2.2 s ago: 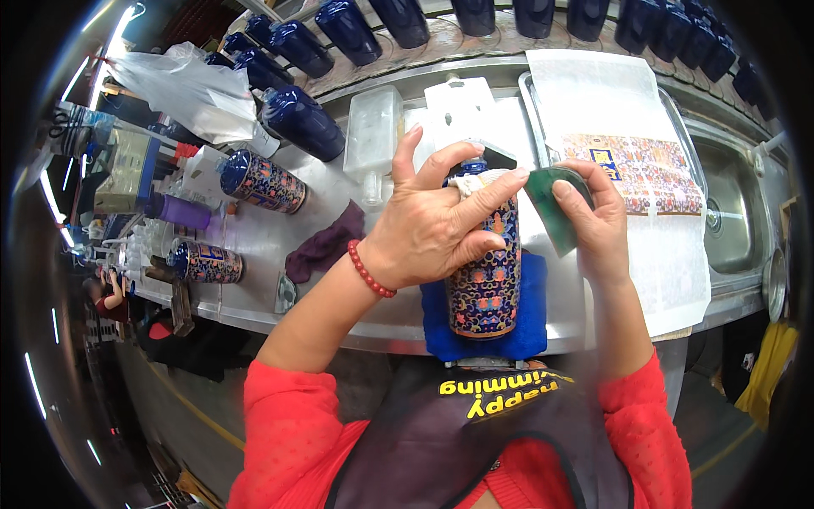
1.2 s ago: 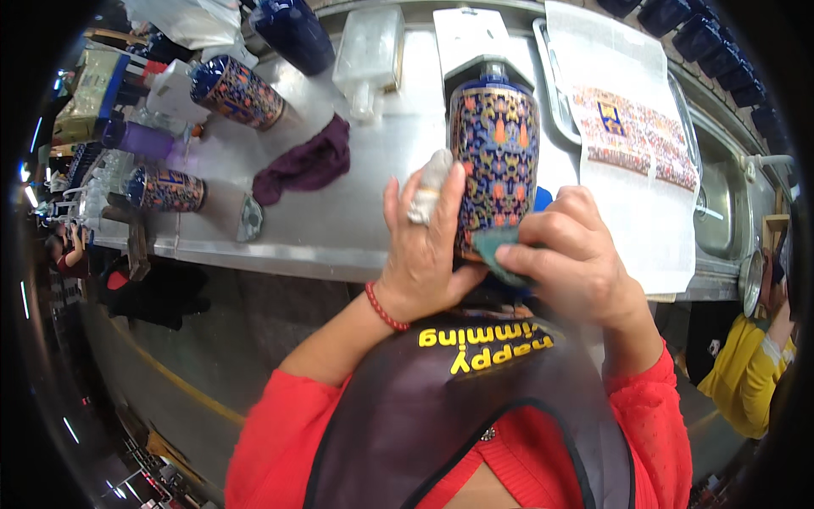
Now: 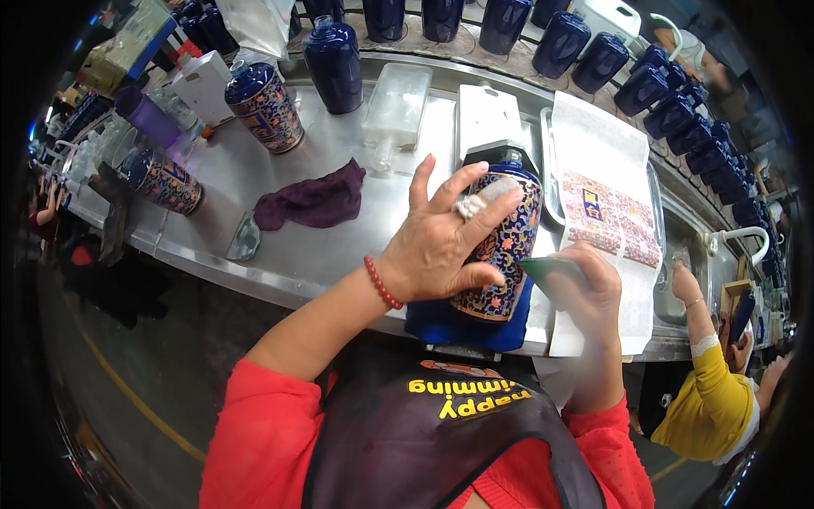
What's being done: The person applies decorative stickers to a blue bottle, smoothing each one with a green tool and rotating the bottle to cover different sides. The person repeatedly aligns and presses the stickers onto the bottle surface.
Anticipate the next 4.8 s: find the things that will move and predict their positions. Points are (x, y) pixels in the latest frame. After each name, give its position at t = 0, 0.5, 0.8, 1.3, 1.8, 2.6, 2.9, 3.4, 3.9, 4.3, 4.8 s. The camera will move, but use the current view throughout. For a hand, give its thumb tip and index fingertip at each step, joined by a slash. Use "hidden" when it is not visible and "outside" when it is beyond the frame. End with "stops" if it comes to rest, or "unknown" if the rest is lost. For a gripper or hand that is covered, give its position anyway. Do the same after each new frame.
green plastic scraper card: (552, 276) (564, 274) (568, 275) (574, 274) (574, 275) (569, 276) (575, 270) hidden hidden hidden hidden
left hand: (507, 289)/(513, 197) (494, 253)/(477, 168) (506, 250)/(493, 167) (497, 238)/(482, 172) (496, 232)/(477, 169) (540, 281)/(541, 196) (499, 323)/(529, 259) (502, 285)/(476, 172) (505, 260)/(490, 163) (517, 250)/(519, 165) (501, 307)/(511, 220)
right hand: (550, 279)/(552, 265) (563, 272)/(564, 262) (567, 273)/(568, 262) (572, 272)/(574, 262) (573, 273)/(574, 263) (570, 273)/(570, 264) (578, 269)/(577, 257) (499, 327)/(541, 261) (490, 311)/(530, 269) (487, 308)/(521, 262) (494, 309)/(519, 265)

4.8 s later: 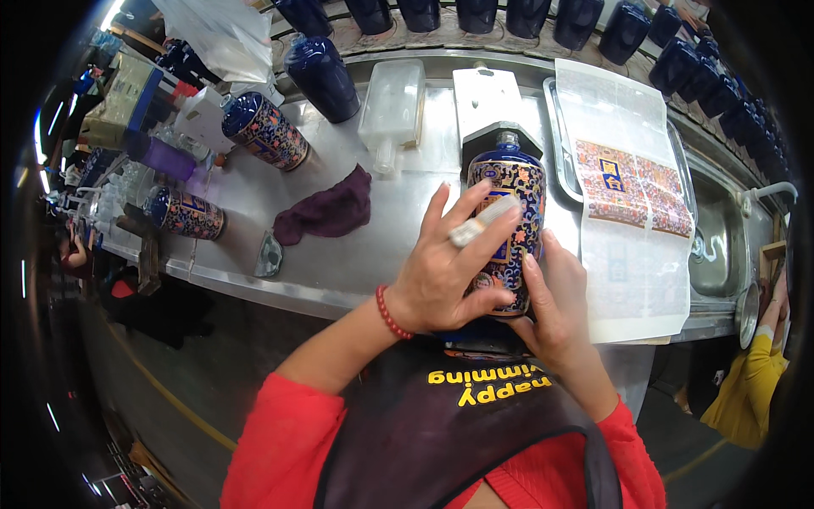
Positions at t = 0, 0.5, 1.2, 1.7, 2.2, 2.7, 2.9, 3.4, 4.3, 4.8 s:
green plastic scraper card: hidden (569, 147) (530, 223) (567, 268) (526, 337) (566, 307) (565, 308) (531, 312) (542, 305) hidden
left hand: (513, 300)/(511, 208) (495, 311)/(490, 235) (499, 312)/(473, 242) (506, 306)/(481, 231) (501, 310)/(467, 229) (496, 301)/(461, 221) (493, 298)/(460, 220) (488, 299)/(460, 219) (470, 330)/(478, 296) (479, 325)/(484, 285)
right hand: (515, 300)/(532, 253) (546, 165)/(543, 146) (549, 246)/(542, 221) (545, 300)/(542, 284) (548, 326)/(536, 315) (559, 311)/(565, 294) (562, 303)/(569, 272) (533, 304)/(542, 274) (540, 292)/(549, 264) (536, 327)/(528, 293)

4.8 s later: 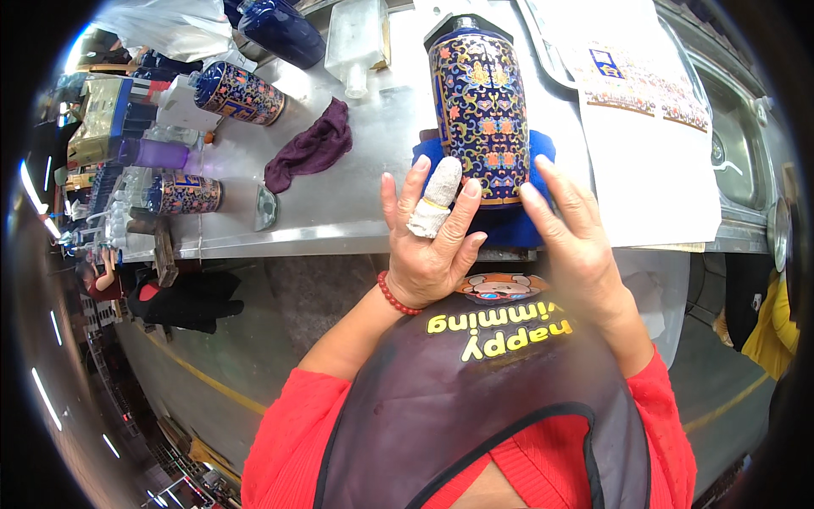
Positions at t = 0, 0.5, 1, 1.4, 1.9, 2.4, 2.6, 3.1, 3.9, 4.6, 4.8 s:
left hand: (480, 232)/(476, 183) (483, 233)/(486, 187) (482, 228)/(498, 198) (471, 217)/(497, 215) (474, 214)/(497, 216) (474, 215)/(499, 217) (457, 212)/(488, 198) (460, 217)/(490, 198) (501, 194)/(462, 91) (513, 159)/(458, 52) unknown
right hand: (548, 230)/(528, 185) (537, 233)/(511, 196) (562, 226)/(539, 183) (565, 231)/(538, 186) (563, 227)/(539, 185) (559, 224)/(536, 185) (551, 227)/(527, 189) (542, 235)/(510, 198) (509, 160)/(515, 97) (500, 123)/(503, 61) (496, 126)/(496, 64)

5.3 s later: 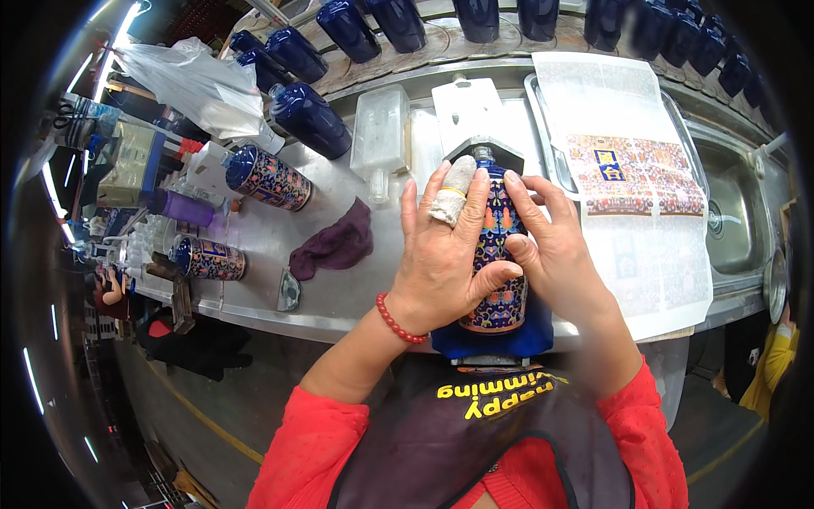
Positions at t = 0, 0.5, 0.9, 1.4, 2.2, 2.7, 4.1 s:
left hand: (522, 281)/(479, 174) (523, 284)/(476, 176) (527, 285)/(481, 175) (523, 304)/(472, 190) (520, 335)/(474, 218) (523, 334)/(484, 220) (509, 332)/(481, 243)
right hand: (501, 240)/(506, 181) (501, 246)/(508, 182) (498, 247)/(505, 184) (497, 262)/(508, 194) (499, 289)/(509, 219) (496, 287)/(504, 217) (535, 265)/(520, 222)

